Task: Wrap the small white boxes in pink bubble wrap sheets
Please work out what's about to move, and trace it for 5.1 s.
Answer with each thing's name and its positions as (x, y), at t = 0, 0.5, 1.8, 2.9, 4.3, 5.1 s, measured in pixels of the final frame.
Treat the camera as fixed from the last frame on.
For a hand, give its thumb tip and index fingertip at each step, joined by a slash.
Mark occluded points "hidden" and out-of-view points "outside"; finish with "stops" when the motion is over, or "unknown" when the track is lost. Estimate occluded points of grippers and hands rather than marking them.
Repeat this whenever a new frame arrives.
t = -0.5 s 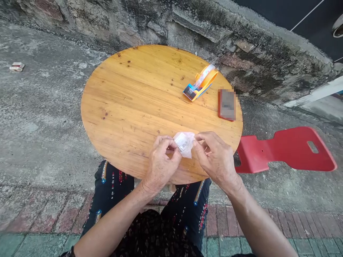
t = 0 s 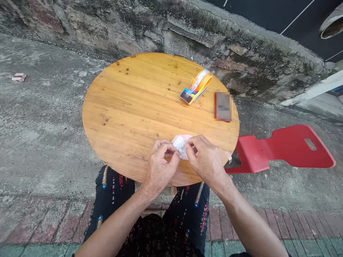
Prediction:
pink bubble wrap sheet: (182, 146) (180, 144) (177, 141) (176, 142) (181, 145) (186, 142)
small white box: (180, 145) hidden hidden (176, 154) stops
left hand: (176, 152)/(177, 153) (175, 149)/(178, 143) (172, 150)/(162, 141) (174, 127)/(173, 127) (179, 124)/(175, 127) (174, 135)/(165, 136)
right hand: (189, 145)/(188, 147) (193, 147)/(191, 148) (191, 115)/(189, 120) (188, 119)/(190, 123) (188, 128)/(193, 130) (209, 141)/(206, 136)

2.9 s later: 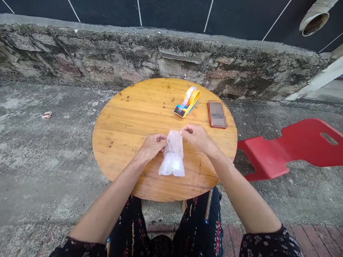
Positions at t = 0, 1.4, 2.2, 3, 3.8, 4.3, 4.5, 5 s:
pink bubble wrap sheet: (173, 155) (178, 158) (181, 154) (170, 143) (169, 157) stops
small white box: (174, 166) (174, 165) (174, 164) (169, 153) (168, 152) (213, 149) stops
left hand: (170, 141)/(169, 141) (173, 138)/(171, 141) (168, 149)/(161, 151) (155, 132)/(150, 136) (151, 161)/(144, 144) (148, 160)/(143, 147) (147, 162)/(141, 149) (148, 161)/(145, 146)
right hand: (180, 132)/(183, 136) (182, 140)/(188, 141) (202, 150)/(200, 146) (192, 154)/(187, 150) (173, 159)/(169, 140) (214, 153)/(214, 140) (215, 156)/(213, 143) (186, 162)/(177, 151)

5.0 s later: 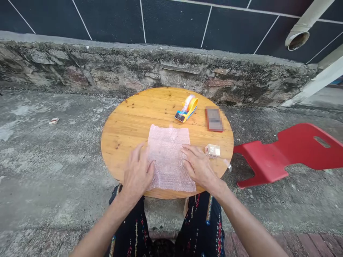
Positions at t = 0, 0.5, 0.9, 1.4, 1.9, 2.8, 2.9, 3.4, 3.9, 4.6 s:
left hand: (152, 160)/(150, 146) (172, 166)/(170, 150) (162, 165)/(161, 148) (172, 156)/(168, 138) (172, 156)/(168, 138) (168, 152)/(167, 136) (168, 158)/(168, 140) (152, 174)/(150, 156) (156, 152)/(153, 138) (170, 158)/(170, 145)
right hand: (187, 161)/(179, 151) (173, 161)/(175, 146) (176, 161)/(182, 146) (178, 161)/(183, 146) (177, 144)/(182, 132) (189, 170)/(187, 157) (183, 165)/(179, 152) (173, 162)/(172, 150) (173, 162)/(172, 149) (180, 160)/(180, 148)

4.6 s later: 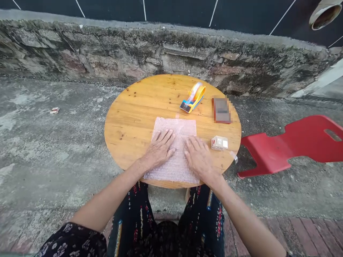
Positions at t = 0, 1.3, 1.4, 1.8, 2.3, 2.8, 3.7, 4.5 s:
small white box: (219, 143) (219, 143) (219, 143) (219, 143) (188, 142) (172, 143) (175, 138) (175, 138)
left hand: (175, 149)/(176, 135) (168, 166)/(169, 147) (169, 165)/(170, 147) (168, 165)/(170, 147) (154, 173)/(156, 160) (150, 175)/(153, 167) (153, 176)/(158, 171) (154, 172)/(156, 173)
right hand: (186, 151)/(185, 139) (185, 158)/(185, 144) (179, 170)/(177, 154) (222, 154)/(229, 138) (190, 148)/(188, 136) (175, 148)/(171, 138) (180, 154)/(179, 137) (179, 150)/(177, 133)

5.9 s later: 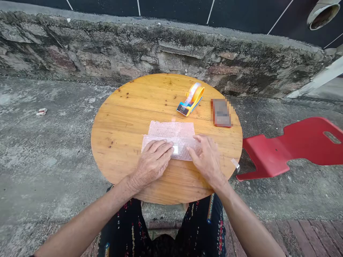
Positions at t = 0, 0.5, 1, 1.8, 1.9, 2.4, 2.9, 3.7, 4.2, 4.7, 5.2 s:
pink bubble wrap sheet: (171, 141) (172, 137) (169, 139) (171, 138) (171, 138) (171, 137) (171, 136) (177, 136) stops
left hand: (168, 157)/(176, 151) (168, 154)/(174, 150) (138, 157)/(133, 147) (161, 146)/(155, 148) (162, 148)/(157, 150) (160, 149)/(161, 145) (163, 151)/(162, 149) (170, 144)/(167, 147) (172, 149)/(178, 149) (169, 151)/(177, 149) (167, 158)/(175, 154)
right hand: (190, 147)/(192, 141) (173, 154)/(172, 146) (174, 155)/(169, 147) (176, 152)/(173, 151) (176, 152)/(172, 150) (174, 152)/(172, 150) (174, 152)/(171, 150) (178, 155)/(172, 152) (185, 150)/(175, 147) (177, 155)/(173, 154) (182, 156)/(176, 154)

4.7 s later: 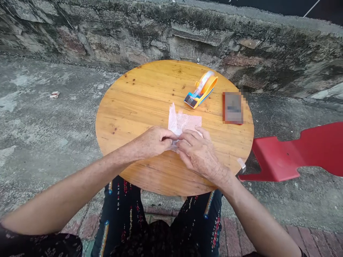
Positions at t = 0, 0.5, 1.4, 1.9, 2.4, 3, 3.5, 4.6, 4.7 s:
pink bubble wrap sheet: (183, 129) (183, 129) (186, 134) (185, 134) (185, 134) (188, 140) (188, 139) (186, 143) (186, 143)
left hand: (172, 143)/(180, 142) (169, 150)/(178, 147) (171, 150)/(177, 150) (171, 151)/(176, 151) (171, 151)/(176, 151) (174, 158)/(179, 158) (172, 158)/(183, 156) (174, 162)/(183, 157) (174, 162)/(184, 157)
right hand: (179, 149)/(176, 147) (185, 150)/(179, 147) (193, 142)/(197, 146) (195, 141)/(199, 135) (191, 148)/(189, 143) (213, 157)/(216, 153) (188, 162)/(184, 158) (199, 160)/(200, 162) (202, 161)/(202, 165)

